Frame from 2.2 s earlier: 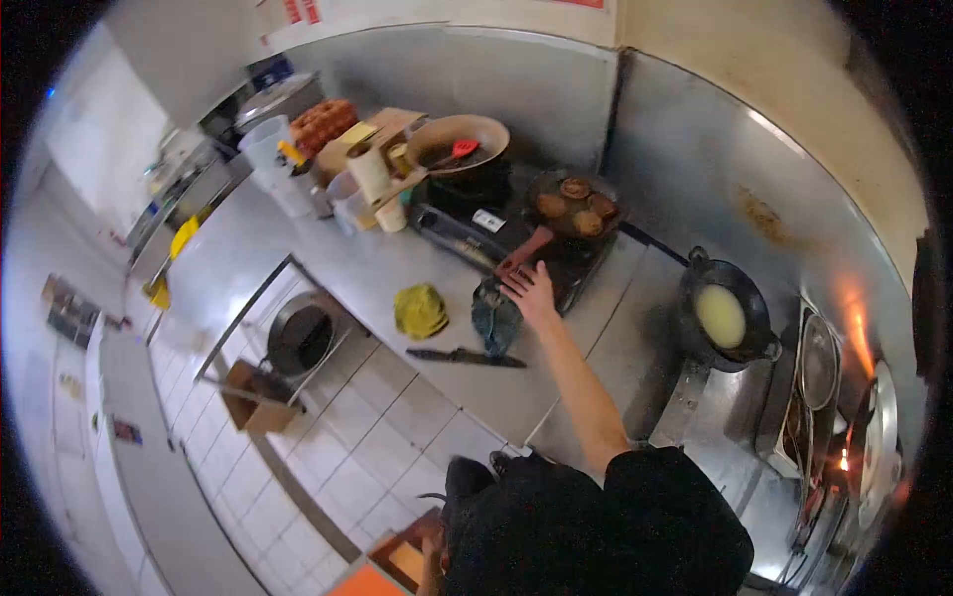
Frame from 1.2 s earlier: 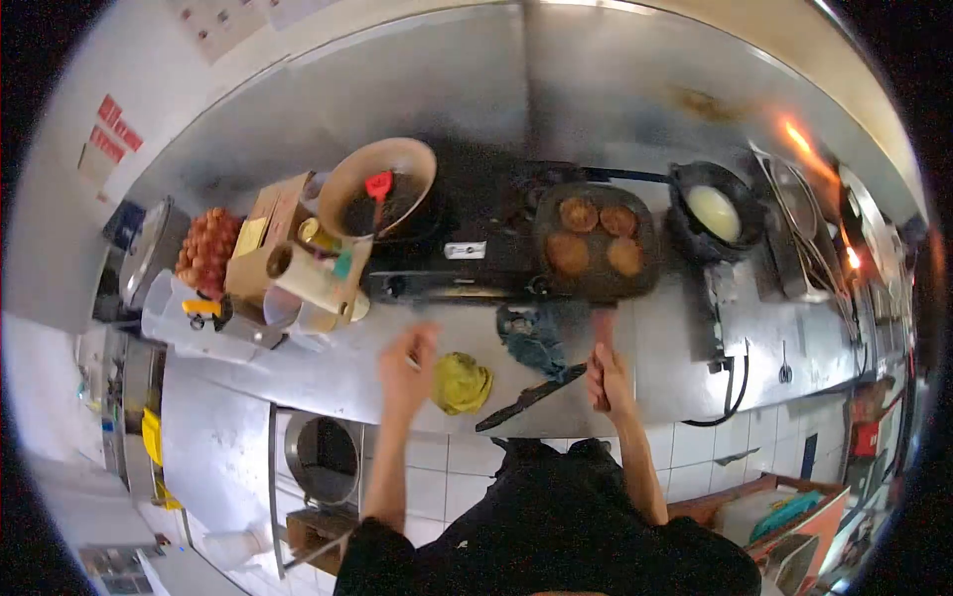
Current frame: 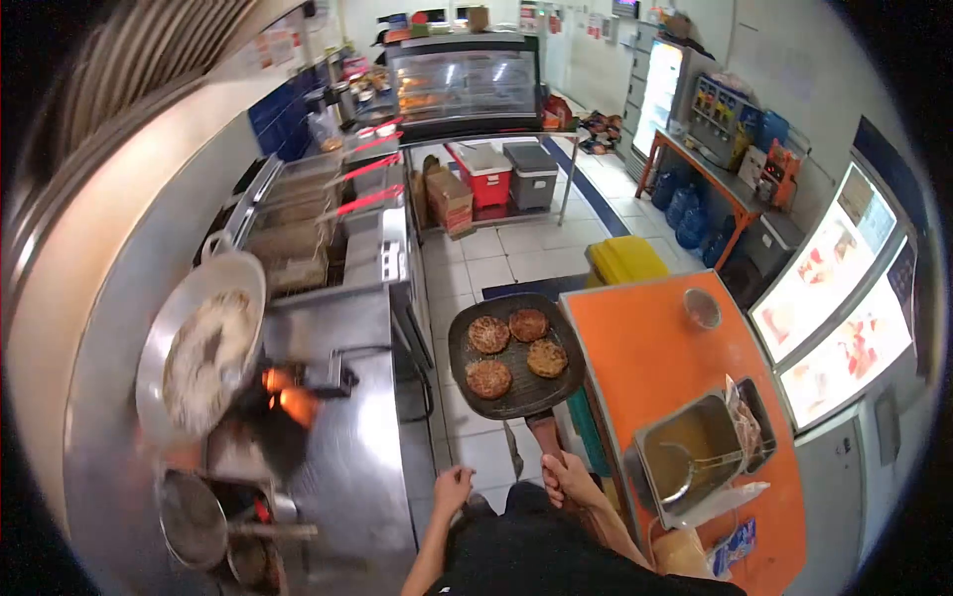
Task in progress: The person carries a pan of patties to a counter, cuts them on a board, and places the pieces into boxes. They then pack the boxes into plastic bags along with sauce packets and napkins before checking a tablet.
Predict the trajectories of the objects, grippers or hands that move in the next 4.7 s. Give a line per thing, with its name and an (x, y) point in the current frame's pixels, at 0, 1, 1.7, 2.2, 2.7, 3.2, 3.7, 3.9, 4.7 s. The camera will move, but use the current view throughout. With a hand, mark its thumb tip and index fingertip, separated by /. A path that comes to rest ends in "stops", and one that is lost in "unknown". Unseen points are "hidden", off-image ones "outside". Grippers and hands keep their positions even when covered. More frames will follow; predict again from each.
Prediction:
square grill pan with brown handle: (517, 355) (576, 148) (629, 117) (600, 92) (545, 76) (487, 77) (418, 87) (396, 96) (383, 108)
brown patty: (488, 334) (566, 135) (620, 112) (593, 90) (541, 75) (485, 77) (417, 89) (395, 98) (379, 111)
reddish-brown patty: (529, 325) (582, 135) (629, 108) (600, 86) (542, 71) (483, 74) (414, 86) (392, 95) (377, 108)
brown patty: (488, 378) (563, 137) (621, 112) (598, 89) (550, 74) (495, 75) (427, 85) (404, 95) (389, 108)
golden-brown patty: (546, 358) (583, 142) (635, 112) (607, 89) (551, 72) (492, 73) (423, 82) (401, 92) (387, 105)
left hand: (469, 470)/(471, 473) (474, 238)/(471, 243) (610, 126)/(611, 129) (603, 108)/(604, 111) (563, 101)/(563, 103) (516, 91)/(515, 93) (472, 91)/(471, 93) (456, 89)/(455, 90) (380, 112)/(379, 113)
right hand: (545, 456)/(549, 473) (570, 153)/(568, 159) (631, 122)/(633, 125) (611, 98)/(613, 101) (566, 78)/(569, 80) (510, 72)/(513, 73) (443, 78)/(446, 78) (421, 87)/(425, 87) (395, 89)/(398, 90)

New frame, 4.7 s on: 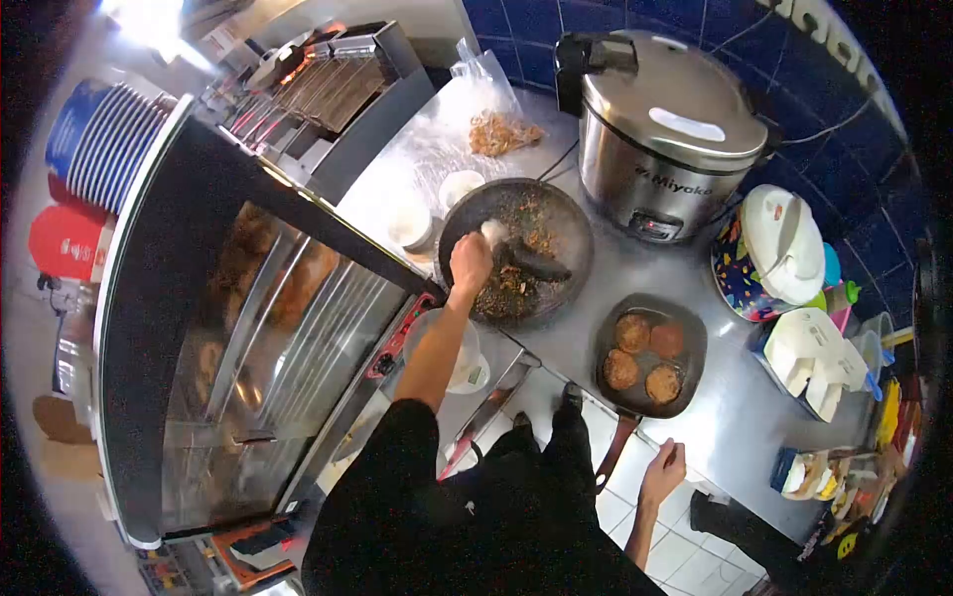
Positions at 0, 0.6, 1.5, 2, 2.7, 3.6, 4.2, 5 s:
left hand: (484, 251)/(483, 246) (455, 402)/(465, 400) (459, 531)/(480, 528) (453, 567)/(466, 563) outside/(444, 575) (414, 564)/(428, 533) (491, 558)/(503, 533) (476, 511)/(494, 498)
right hand: (666, 438)/(660, 447) (485, 394)/(482, 396) (506, 540)/(503, 535) (484, 574)/(485, 572) (465, 571)/(469, 562) (442, 588)/(441, 587) (480, 583)/(482, 581) (458, 586)/(467, 584)

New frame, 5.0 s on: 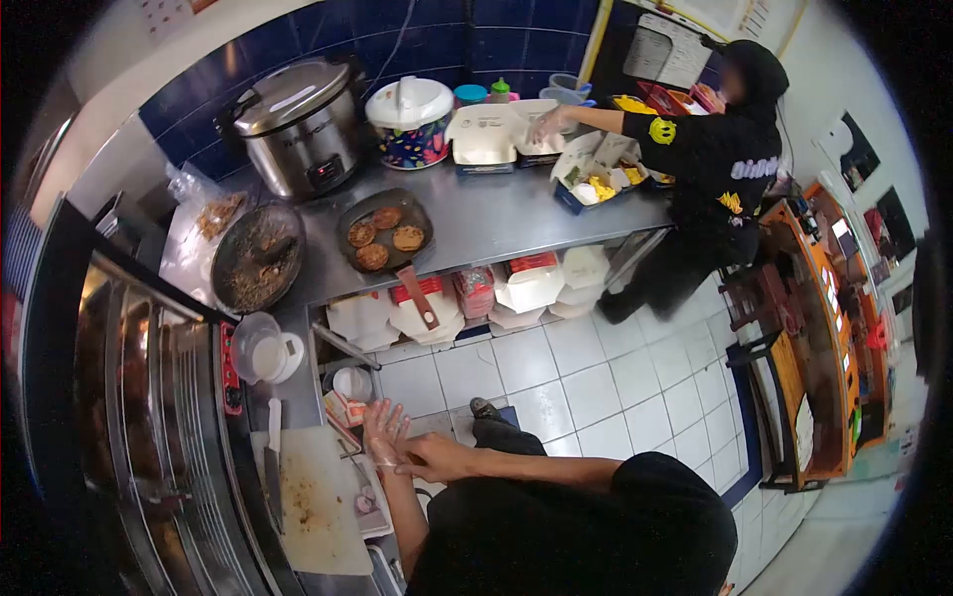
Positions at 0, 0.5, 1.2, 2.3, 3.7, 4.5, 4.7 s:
sliding glass door of food warmer: (192, 591) (192, 591) outside (144, 380) stops
left hand: (363, 415)/(373, 402) (299, 535)/(297, 525) outside (199, 532)/(189, 530) (211, 529)/(212, 533) (183, 575)/(185, 577) (248, 541)/(248, 535)
right hand: (404, 468)/(412, 462) (411, 474)/(417, 466) (460, 443)/(466, 437) (547, 465)/(550, 465) (546, 466)/(547, 471) stops

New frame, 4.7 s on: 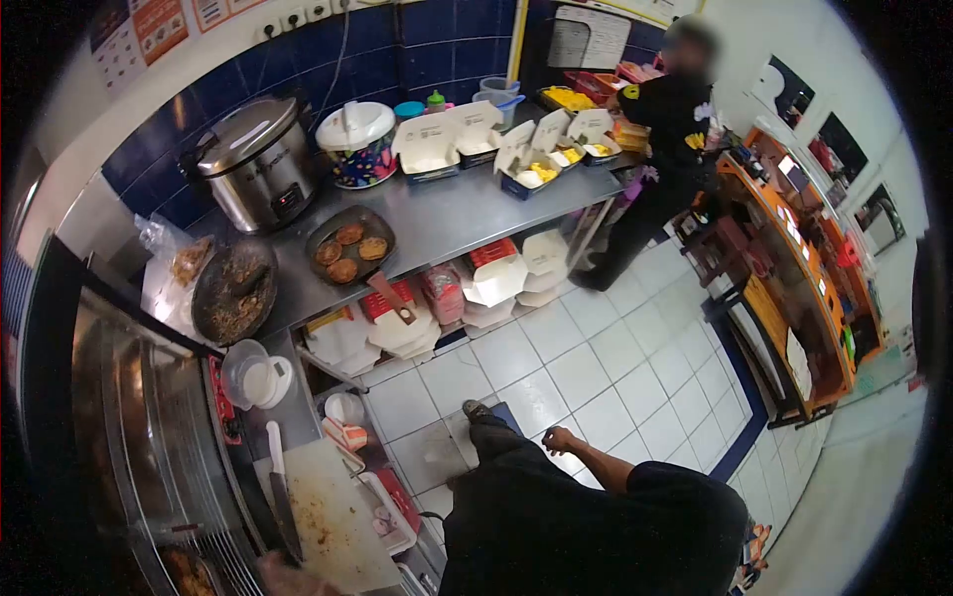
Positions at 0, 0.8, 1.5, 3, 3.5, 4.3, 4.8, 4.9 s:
square grill pan with brown handle: (350, 247) (350, 247) (350, 247) (346, 251) (355, 302) (317, 397) (318, 409) (318, 412)
brown patty: (328, 252) (328, 252) (328, 252) (317, 254) (325, 311) (301, 487) (298, 521) (298, 521)
reddish-brown patty: (350, 234) (350, 234) (350, 234) (351, 232) (348, 292) (302, 387) (306, 395) (308, 392)
brown patty: (343, 270) (343, 270) (343, 270) (324, 269) (352, 322) (330, 418) (334, 434) (336, 435)
golden-brown patty: (372, 247) (372, 247) (372, 247) (365, 249) (376, 285) (327, 368) (330, 384) (332, 384)
left hand: (267, 557)/(266, 552) (420, 504)/(420, 507) (388, 400)/(387, 397) (288, 480)/(289, 486) (320, 318)/(316, 316) (286, 488)/(284, 495) (280, 402)/(273, 411) (283, 401)/(276, 412)
right hand: (544, 440)/(546, 447) (546, 443)/(548, 445) (462, 315)/(463, 325) (373, 296)/(387, 304) (425, 324)/(442, 329) (394, 387)/(407, 385) (394, 404)/(409, 402) (396, 407)/(410, 404)

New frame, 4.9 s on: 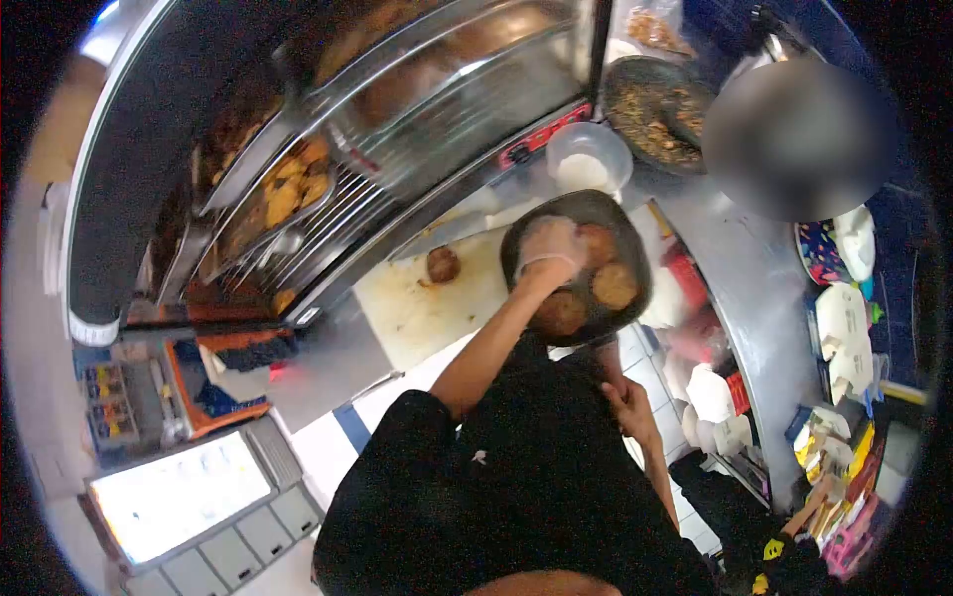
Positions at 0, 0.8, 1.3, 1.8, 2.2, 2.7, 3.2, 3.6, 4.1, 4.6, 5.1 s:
square grill pan with brown handle: (576, 267) (584, 266) (579, 260) (592, 261) (602, 261) (609, 256) (606, 264) (589, 269) (547, 255) (525, 261) (510, 267)
reddish-brown patty: (593, 244) (448, 259) (448, 259) (448, 259) (448, 259) (448, 259) (448, 259) (448, 259) (448, 259) (448, 259) hidden
brown patty: (561, 313) (567, 308) (547, 289) (472, 250) (472, 250) (472, 250) (472, 250) (472, 250) (472, 250) hidden hidden
golden-brown patty: (614, 286) (619, 287) (615, 279) (621, 284) (627, 292) (627, 284) (629, 294) (613, 296) (576, 278) (563, 268) (532, 238)
large knife with white handle: (465, 225) (465, 225) (465, 225) (465, 225) (465, 225) (465, 225) (467, 228) (466, 220) (437, 333) (458, 342) (466, 317)
left hand: (586, 240)/(569, 229) (560, 299)/(556, 284) (544, 293)/(539, 278) (580, 255)/(584, 241) (630, 281)/(637, 268) (541, 244)/(534, 248) (501, 223)/(500, 213) (502, 219)/(497, 198) (346, 372)/(358, 349) (388, 383)/(394, 368) (413, 371)/(420, 355)
right hand: (606, 385)/(609, 395) (610, 383)/(612, 393) (603, 374)/(606, 386) (610, 379)/(613, 391) (617, 382)/(616, 391) (620, 375)/(620, 392) (614, 383)/(615, 393) (607, 387)/(607, 399) (587, 372)/(595, 386) (570, 378)/(582, 391) (559, 381)/(570, 389)

